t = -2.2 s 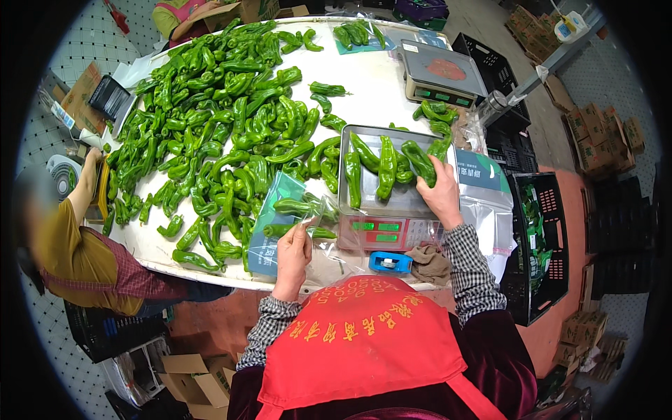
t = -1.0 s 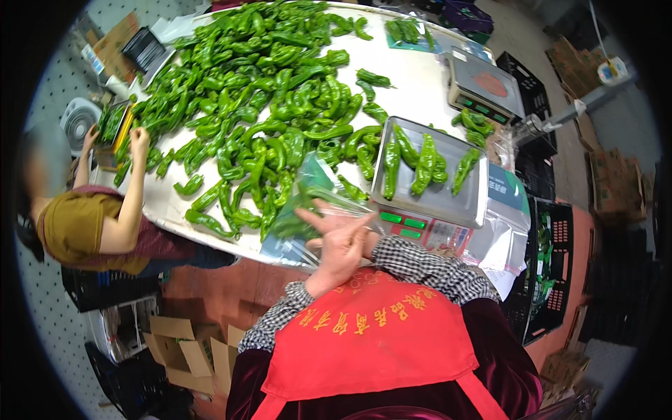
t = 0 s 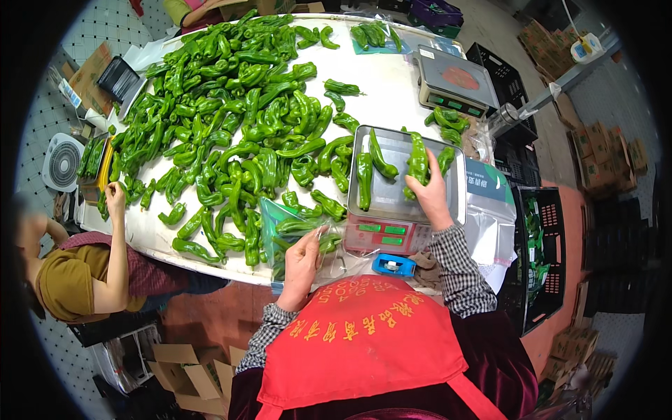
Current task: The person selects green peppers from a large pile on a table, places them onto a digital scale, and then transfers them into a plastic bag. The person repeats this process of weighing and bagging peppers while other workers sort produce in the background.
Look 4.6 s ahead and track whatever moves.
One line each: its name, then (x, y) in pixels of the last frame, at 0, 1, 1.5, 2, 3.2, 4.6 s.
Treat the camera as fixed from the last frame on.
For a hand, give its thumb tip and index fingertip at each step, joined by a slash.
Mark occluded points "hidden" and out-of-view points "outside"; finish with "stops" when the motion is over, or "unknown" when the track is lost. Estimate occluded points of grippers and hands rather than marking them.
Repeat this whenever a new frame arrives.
clear plastic bag with green header: (294, 233) (282, 240) (297, 238) (302, 232) (292, 243) (433, 170)
long light green pepper: (417, 163) (285, 238) hidden hidden hidden hidden
pair of slender green peppers: (371, 168) (371, 168) (371, 168) (373, 164) (306, 229) hidden
tapered green pepper: (445, 160) (445, 160) (445, 160) (445, 160) (445, 160) (503, 206)
left hand: (317, 235)/(326, 227) (329, 251)/(329, 235) (318, 236)/(326, 229) (320, 233)/(330, 227) (335, 253)/(332, 242) (430, 159)/(433, 156)
right hand: (408, 178)/(424, 150) (307, 244)/(290, 218) (368, 193)/(371, 183) (371, 186)/(376, 158) (339, 266)/(327, 255) (498, 210)/(488, 194)

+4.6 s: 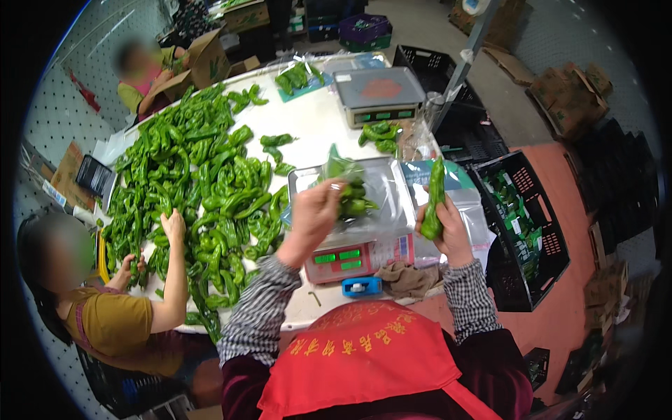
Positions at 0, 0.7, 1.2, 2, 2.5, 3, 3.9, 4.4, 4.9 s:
clear plastic bag with green header: (346, 193) (341, 200) (343, 202) (346, 207) (349, 207) (346, 197) (342, 206) stops
tapered green pepper: (434, 199) (368, 186) (371, 188) hidden hidden hidden hidden hidden hidden
left hand: (338, 185)/(344, 180) (378, 219)/(379, 215) (345, 243)/(348, 216) (297, 236)/(299, 216) (277, 201)/(292, 182) (304, 265)/(292, 241) (314, 279)/(319, 282) (303, 265)/(312, 269) (306, 259)/(309, 266)
right hand: (436, 205)/(423, 192) (344, 234)/(345, 209) (361, 241)/(356, 216) (416, 191)/(402, 178) (430, 164)/(417, 151) (412, 243)/(409, 232) (316, 276)/(317, 272) (314, 281)/(315, 274) (434, 305)/(429, 302)

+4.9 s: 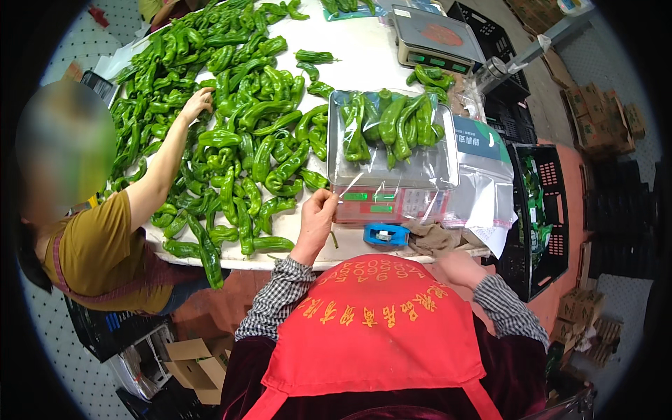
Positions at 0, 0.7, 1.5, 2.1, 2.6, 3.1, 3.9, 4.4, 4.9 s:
clear plastic bag with green header: (391, 142) (389, 139) (386, 133) (383, 132) (379, 131) (399, 126) (343, 175) (392, 172) (535, 228)
left hand: (336, 194)/(337, 203) (341, 195)/(359, 179) (340, 129)/(333, 140) (337, 127)/(329, 120) (335, 128)/(331, 117) (379, 145)/(365, 122) (318, 165)/(351, 159) (370, 155)/(392, 163) (424, 162)/(435, 177)
right hand: (449, 270)/(444, 265) (445, 201)/(440, 176) (440, 138)/(439, 149) (428, 127)/(422, 132) (425, 125)/(427, 115) (431, 128)/(443, 102) (409, 161)/(384, 160) (456, 194)/(443, 185) (547, 260)/(544, 254)

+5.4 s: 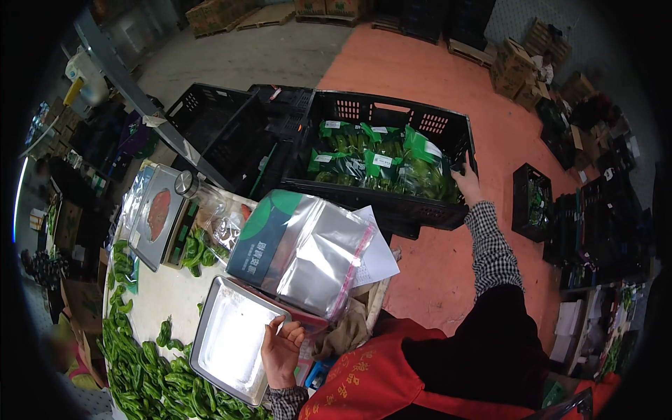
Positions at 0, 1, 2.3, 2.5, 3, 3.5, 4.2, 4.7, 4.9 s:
left hand: (265, 326)/(282, 318) (280, 326)/(298, 319) outside outside outside outside outside outside outside
right hand: (451, 171)/(465, 162) (413, 197)/(423, 171) outside/(286, 414) outside outside outside outside outside outside

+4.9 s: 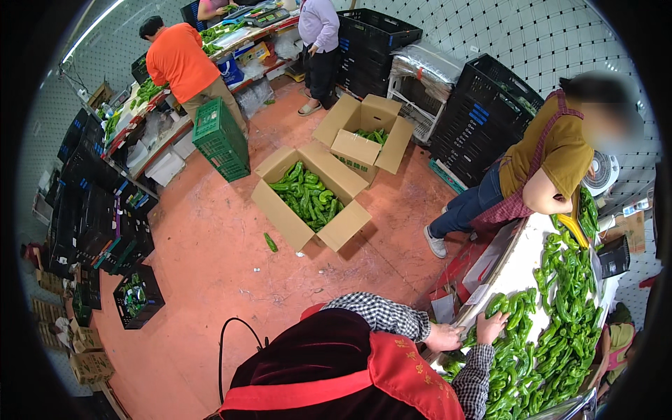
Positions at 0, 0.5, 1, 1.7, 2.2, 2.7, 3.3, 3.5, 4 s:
plump green pepper: (495, 306) (495, 308) (495, 308) (494, 311) (491, 316) (486, 321) (486, 321) (483, 322) (481, 322)
right hand: (484, 315)/(501, 313) (484, 317)/(498, 318) (484, 317)/(497, 320) (483, 320)/(496, 323) (477, 326)/(491, 330) (469, 332)/(486, 334) (469, 334)/(483, 337) (467, 338)/(480, 341) (463, 340)/(477, 343)

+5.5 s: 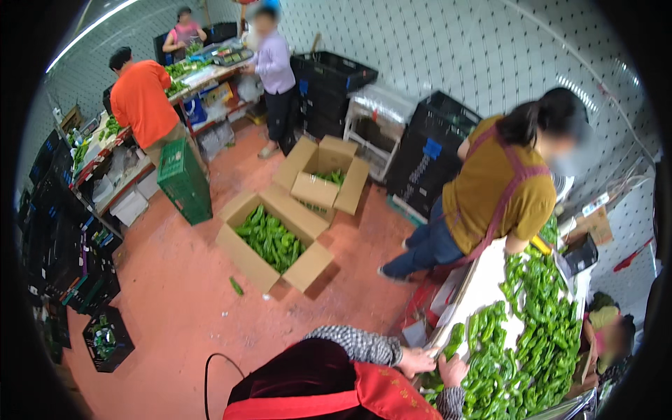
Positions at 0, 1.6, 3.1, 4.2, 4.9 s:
right hand: (442, 356)/(455, 359) (456, 364)/(464, 366) (505, 360)/(512, 358) (474, 393)/(484, 389) outside

